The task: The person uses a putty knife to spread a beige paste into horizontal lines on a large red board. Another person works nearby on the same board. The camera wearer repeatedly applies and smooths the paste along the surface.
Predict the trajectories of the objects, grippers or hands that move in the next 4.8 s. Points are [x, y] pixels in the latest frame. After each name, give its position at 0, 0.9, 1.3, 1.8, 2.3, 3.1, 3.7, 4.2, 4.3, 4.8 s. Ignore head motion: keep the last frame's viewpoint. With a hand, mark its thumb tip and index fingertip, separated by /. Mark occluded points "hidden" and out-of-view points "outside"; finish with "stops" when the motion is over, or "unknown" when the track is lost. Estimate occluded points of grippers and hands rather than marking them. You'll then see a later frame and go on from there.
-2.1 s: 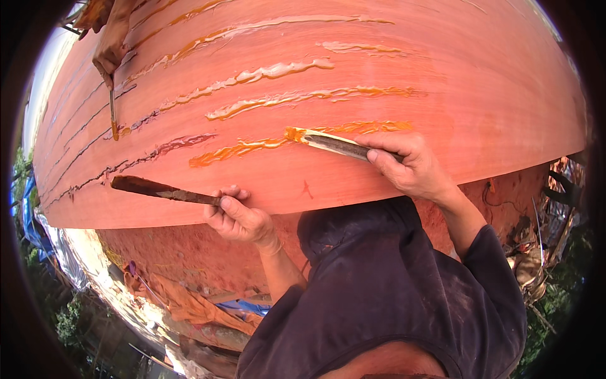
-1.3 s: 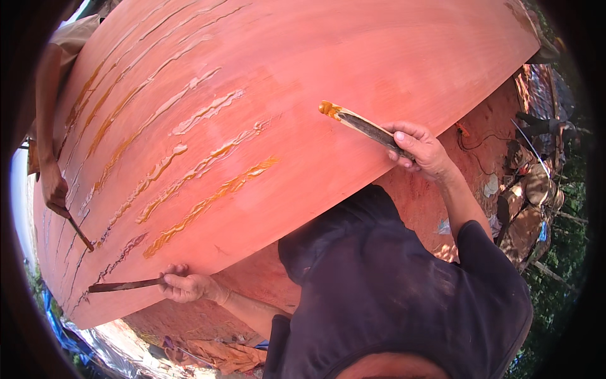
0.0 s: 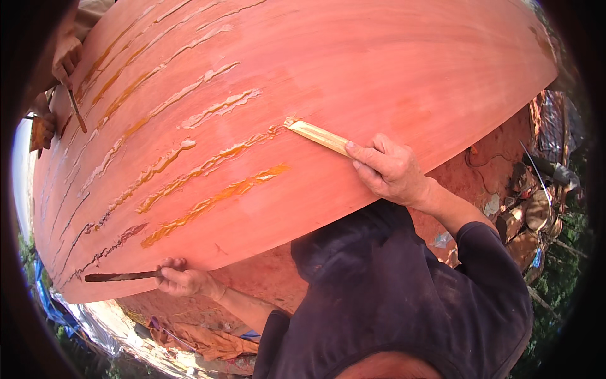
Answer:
light bamboo spatula with orange tip: [327, 140] [350, 133] [343, 138] [367, 132] [355, 130] [359, 138] [341, 108] [312, 62] [307, 58] [256, 68]
dark-stained spatula: [123, 277] [122, 274] [122, 272] [121, 273] [122, 275] [123, 273] [127, 274] [132, 274] [133, 274] [136, 277]
right hand: [362, 162]/[351, 146] [379, 154]/[370, 139] [372, 154]/[358, 143] [394, 148]/[388, 132] [385, 151]/[376, 140] [383, 161]/[379, 145] [382, 120]/[368, 115] [354, 55]/[337, 57] [348, 57]/[332, 57] [291, 55]/[276, 57]

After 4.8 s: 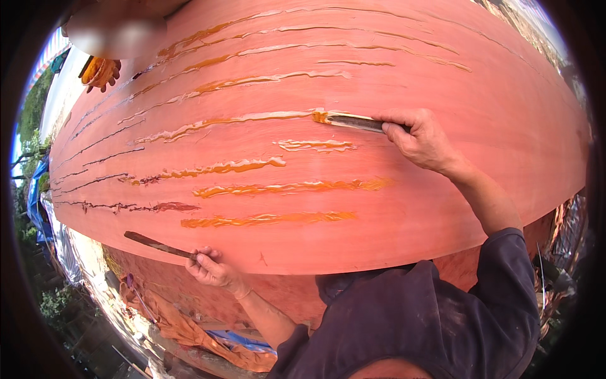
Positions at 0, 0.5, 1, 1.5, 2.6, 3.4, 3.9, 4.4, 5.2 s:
light bamboo spatula with orange tip: [358, 122] [342, 120] [357, 157] [326, 171] [271, 169] [325, 204] [425, 210] [420, 198] [428, 194]
dark-stained spatula: [160, 246] [161, 251] [165, 249] [169, 250] [176, 252] [162, 252] [148, 243] [145, 244] [149, 251]
right hand: [390, 126]/[377, 120] [375, 122]/[363, 114] [391, 159]/[378, 154] [355, 177]/[346, 166] [296, 171]/[286, 160] [360, 213]/[349, 205] [448, 226]/[440, 218] [443, 216]/[438, 208] [449, 222]/[445, 210]

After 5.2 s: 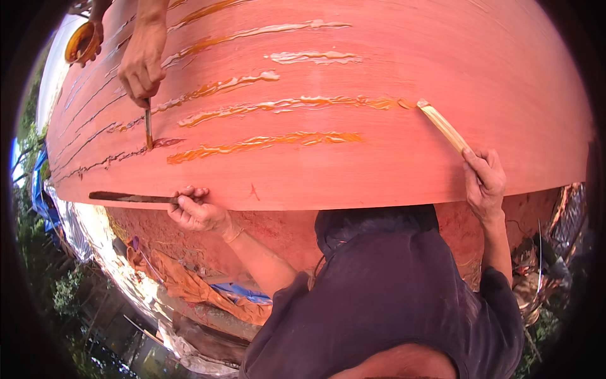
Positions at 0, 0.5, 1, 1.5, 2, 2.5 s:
light bamboo spatula with orange tip: [445, 128] [442, 132] [412, 137] [427, 137] [436, 134] [453, 133]
right hand: [467, 163]/[465, 148] [460, 168]/[459, 154] [434, 169]/[432, 157] [450, 168]/[447, 156] [462, 153]/[452, 150] [476, 150]/[468, 150]

